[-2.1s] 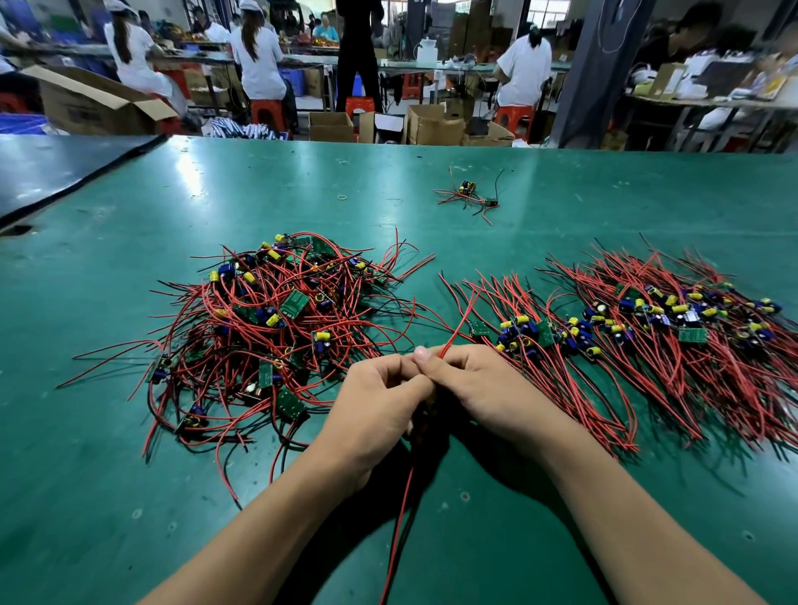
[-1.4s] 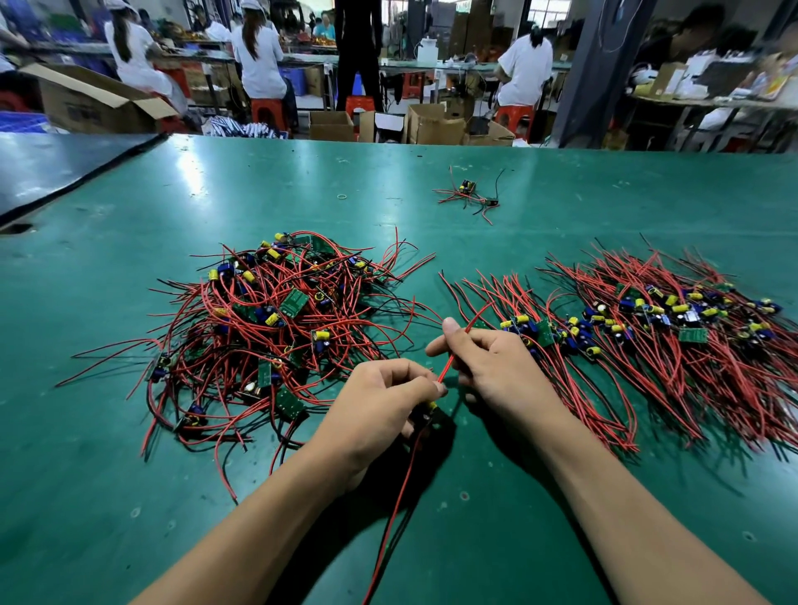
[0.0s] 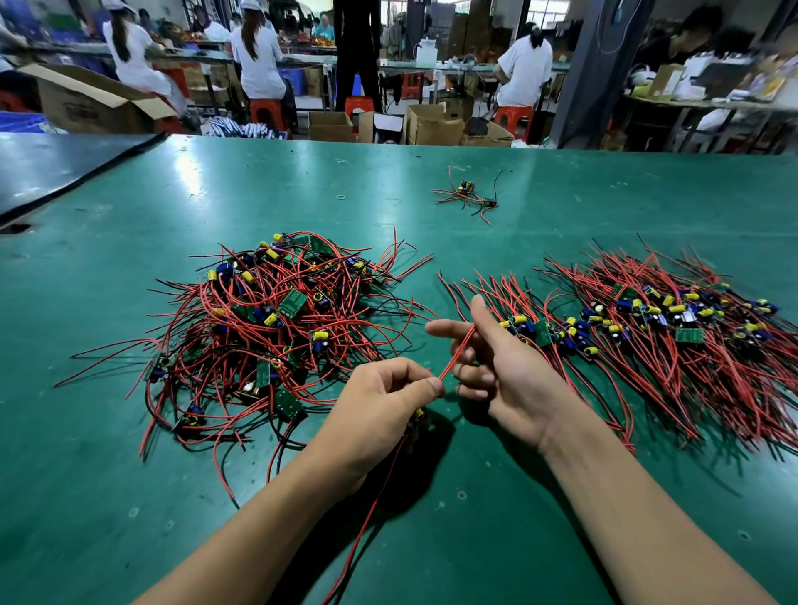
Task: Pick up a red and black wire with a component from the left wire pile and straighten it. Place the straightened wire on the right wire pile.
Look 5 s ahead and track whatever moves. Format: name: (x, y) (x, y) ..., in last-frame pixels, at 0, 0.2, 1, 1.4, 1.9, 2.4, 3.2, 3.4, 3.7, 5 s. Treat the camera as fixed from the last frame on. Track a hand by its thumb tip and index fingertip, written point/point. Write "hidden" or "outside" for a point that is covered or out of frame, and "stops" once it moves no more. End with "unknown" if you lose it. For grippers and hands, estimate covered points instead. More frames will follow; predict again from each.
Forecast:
small circuit board with red and black wires: (418, 417) (414, 411) (423, 420) (420, 396) (430, 363) (501, 316) (516, 328) stops
small circuit board with red and black wires: (319, 341) (319, 341) (319, 341) (319, 341) (319, 341) (319, 341) (352, 352) hidden hidden (373, 361)
left hand: (441, 380)/(440, 397) (435, 379)/(439, 398) (445, 385)/(445, 401) (421, 345)/(439, 369) (369, 316)/(423, 339) (407, 341)/(415, 335) (360, 346)/(355, 336) (362, 345)/(365, 345) (362, 344)/(369, 343) (381, 332)/(388, 344)
right hand: (470, 297)/(427, 332) (419, 340)/(398, 363) (487, 298)/(470, 335) (485, 286)/(450, 323) (420, 334)/(425, 323) (484, 321)/(493, 293) (427, 367)/(428, 362) (405, 371)/(407, 339) (395, 377)/(395, 363) (428, 350)/(409, 348)

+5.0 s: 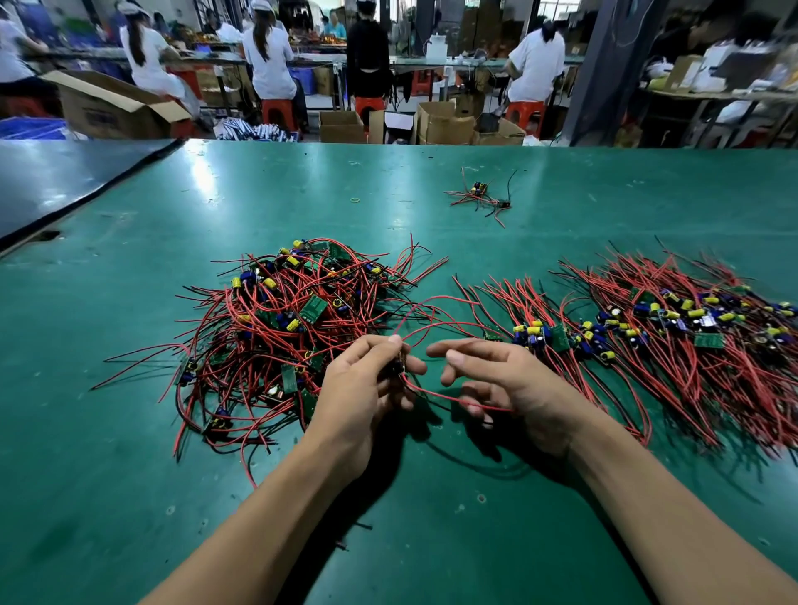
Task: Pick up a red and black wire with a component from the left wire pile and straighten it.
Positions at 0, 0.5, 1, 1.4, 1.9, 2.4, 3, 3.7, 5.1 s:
small circuit board with red and black wires: (393, 368) (431, 401) (439, 415) (438, 414) (442, 414) (437, 403) (430, 412) (420, 398) (425, 388)
left hand: (399, 339)/(407, 351) (447, 374)/(439, 374) (450, 394)/(450, 393) (444, 380)/(451, 398) (453, 385)/(454, 399) (442, 377)/(450, 396) (452, 388)/(453, 406) (438, 373)/(445, 387) (430, 358)/(440, 367)
right hand: (446, 358)/(427, 354) (441, 355)/(430, 364) (447, 351)/(453, 379) (429, 353)/(413, 375) (488, 302)/(463, 342) (437, 341)/(417, 370) (505, 295)/(482, 344) (442, 336)/(426, 361) (510, 296)/(463, 333)

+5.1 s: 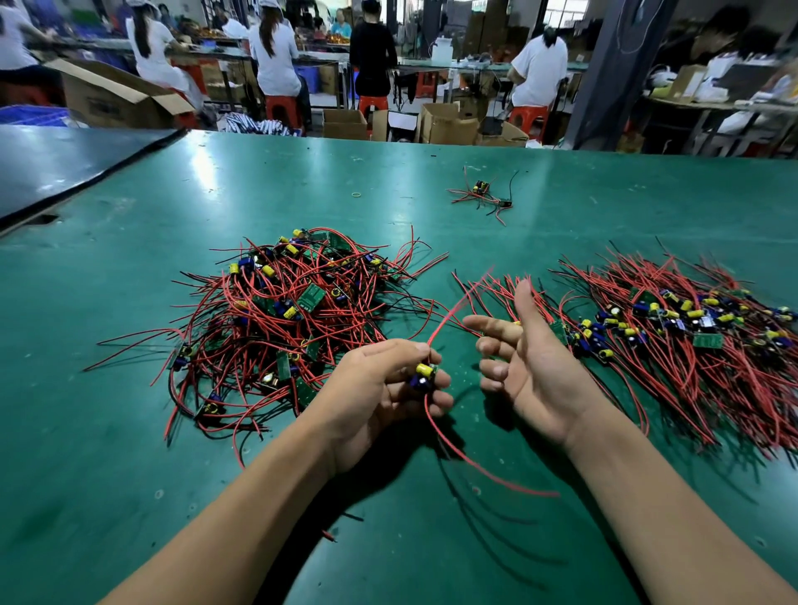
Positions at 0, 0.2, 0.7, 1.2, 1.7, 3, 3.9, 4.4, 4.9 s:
small circuit board with red and black wires: (423, 377) (414, 346) (425, 337) (444, 363) (464, 377) (438, 386) (426, 393) stops
left hand: (429, 348)/(438, 358) (406, 323)/(417, 327) (410, 327)/(411, 324) (442, 344)/(450, 362) (460, 374)/(462, 371) (452, 367)/(463, 386) (452, 366)/(457, 385) (446, 364)/(451, 376) (449, 366)/(456, 387)
right hand: (510, 289)/(462, 326) (444, 356)/(438, 358) (441, 331)/(445, 365) (442, 341)/(477, 372) (447, 331)/(443, 349) (469, 303)/(449, 323) (482, 306)/(468, 320) (447, 323)/(422, 339) (468, 313)/(448, 337)

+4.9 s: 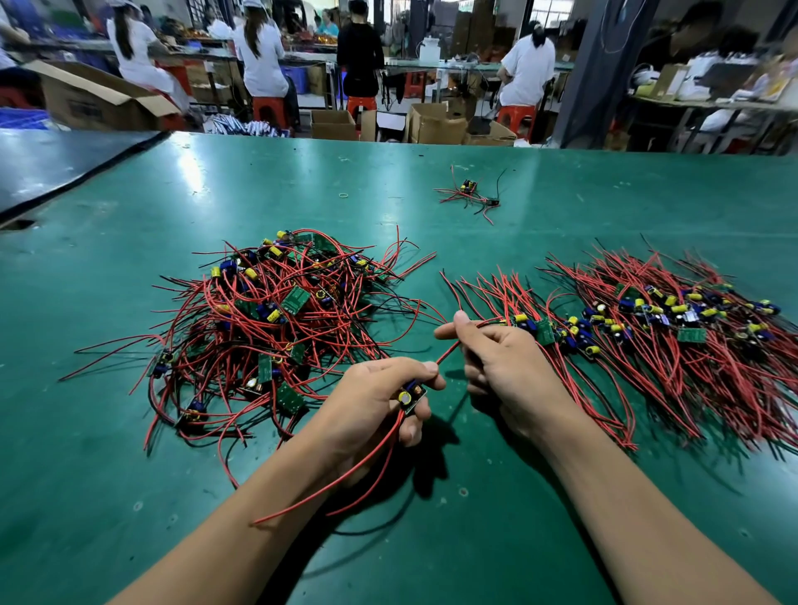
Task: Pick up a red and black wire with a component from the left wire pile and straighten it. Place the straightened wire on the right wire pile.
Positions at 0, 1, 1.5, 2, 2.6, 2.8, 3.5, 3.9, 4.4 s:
small circuit board with red and black wires: (410, 394) (408, 379) (421, 360) (542, 320) stops
small circuit board with red and black wires: (295, 299) (295, 299) (295, 299) (295, 299) (295, 299) (294, 299) (342, 316) (385, 323) (405, 340)
left hand: (436, 367)/(443, 388) (409, 332)/(436, 358) (375, 311)/(423, 328) (408, 336)/(430, 345) (336, 317)/(280, 288) (329, 317)/(280, 285) (346, 320)/(337, 316) (384, 329)/(384, 321) (384, 346)/(398, 341)
right hand: (454, 312)/(435, 337) (490, 286)/(449, 323) (413, 359)/(430, 348) (526, 308)/(540, 292) (426, 368)/(427, 370) (426, 367)/(427, 370) (427, 366)/(428, 369) (438, 337)/(436, 328) (402, 355)/(404, 320)

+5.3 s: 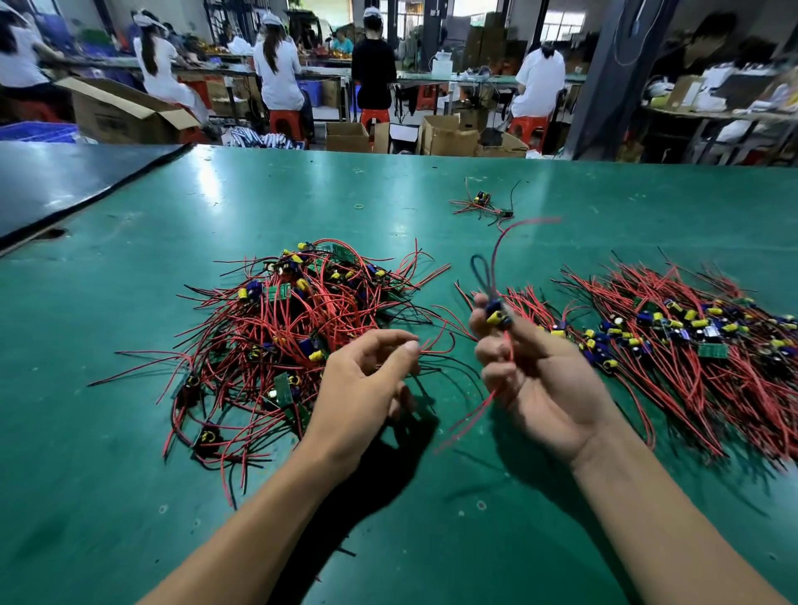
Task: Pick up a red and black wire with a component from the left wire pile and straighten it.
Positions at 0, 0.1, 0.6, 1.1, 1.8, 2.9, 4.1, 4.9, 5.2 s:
small circuit board with red and black wires: (497, 314) (459, 342) (443, 369) (442, 389) (442, 426) (435, 430) stops
left hand: (414, 348)/(422, 342) (430, 351)/(439, 342) (434, 354)/(442, 361) (442, 371)/(440, 379) (458, 388)/(464, 404) (457, 392)/(456, 403) (463, 393)/(457, 415) (455, 382)/(451, 407) (460, 389)/(453, 414)
right hand: (493, 315)/(467, 311) (467, 337)/(442, 337) (435, 363)/(415, 358) (450, 343)/(434, 355) (456, 339)/(455, 371) (490, 316)/(462, 348) (512, 303)/(497, 349) (451, 338)/(437, 365) (483, 319)/(469, 339)

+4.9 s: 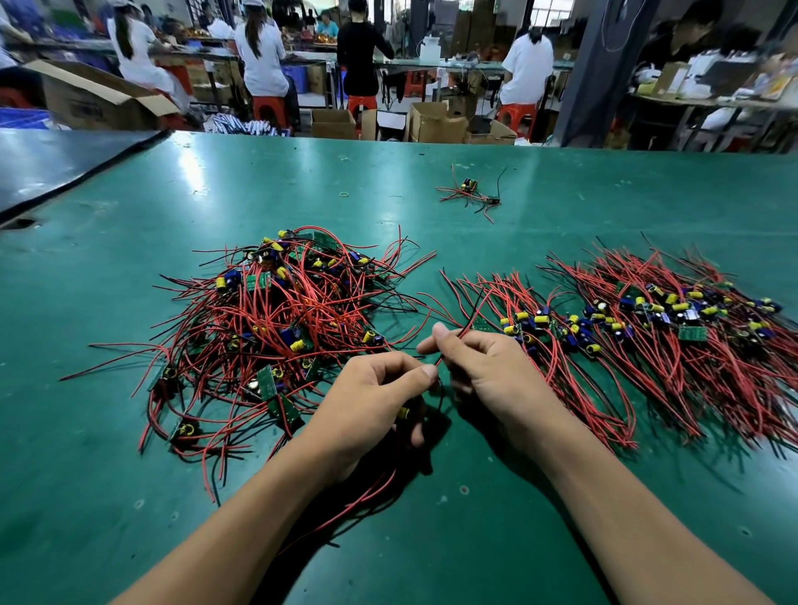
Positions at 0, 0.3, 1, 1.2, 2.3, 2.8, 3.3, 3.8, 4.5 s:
small circuit board with red and black wires: (410, 410) (412, 416) (418, 417) (412, 405) (430, 324) (443, 392) (451, 401) (426, 398) (410, 406)
left hand: (438, 368)/(434, 393) (443, 375)/(436, 399) (447, 375)/(447, 396) (436, 362)/(437, 382) (421, 351)/(420, 334) (445, 359)/(462, 383) (457, 389)/(460, 377) (441, 375)/(444, 371) (439, 367)/(444, 371)
right hand: (434, 324)/(421, 352) (466, 304)/(453, 325) (494, 294)/(488, 316) (500, 280)/(451, 309) (453, 309)/(457, 343) (435, 353)/(459, 375) (423, 343)/(421, 353) (447, 306)/(423, 342) (448, 308)/(419, 343)

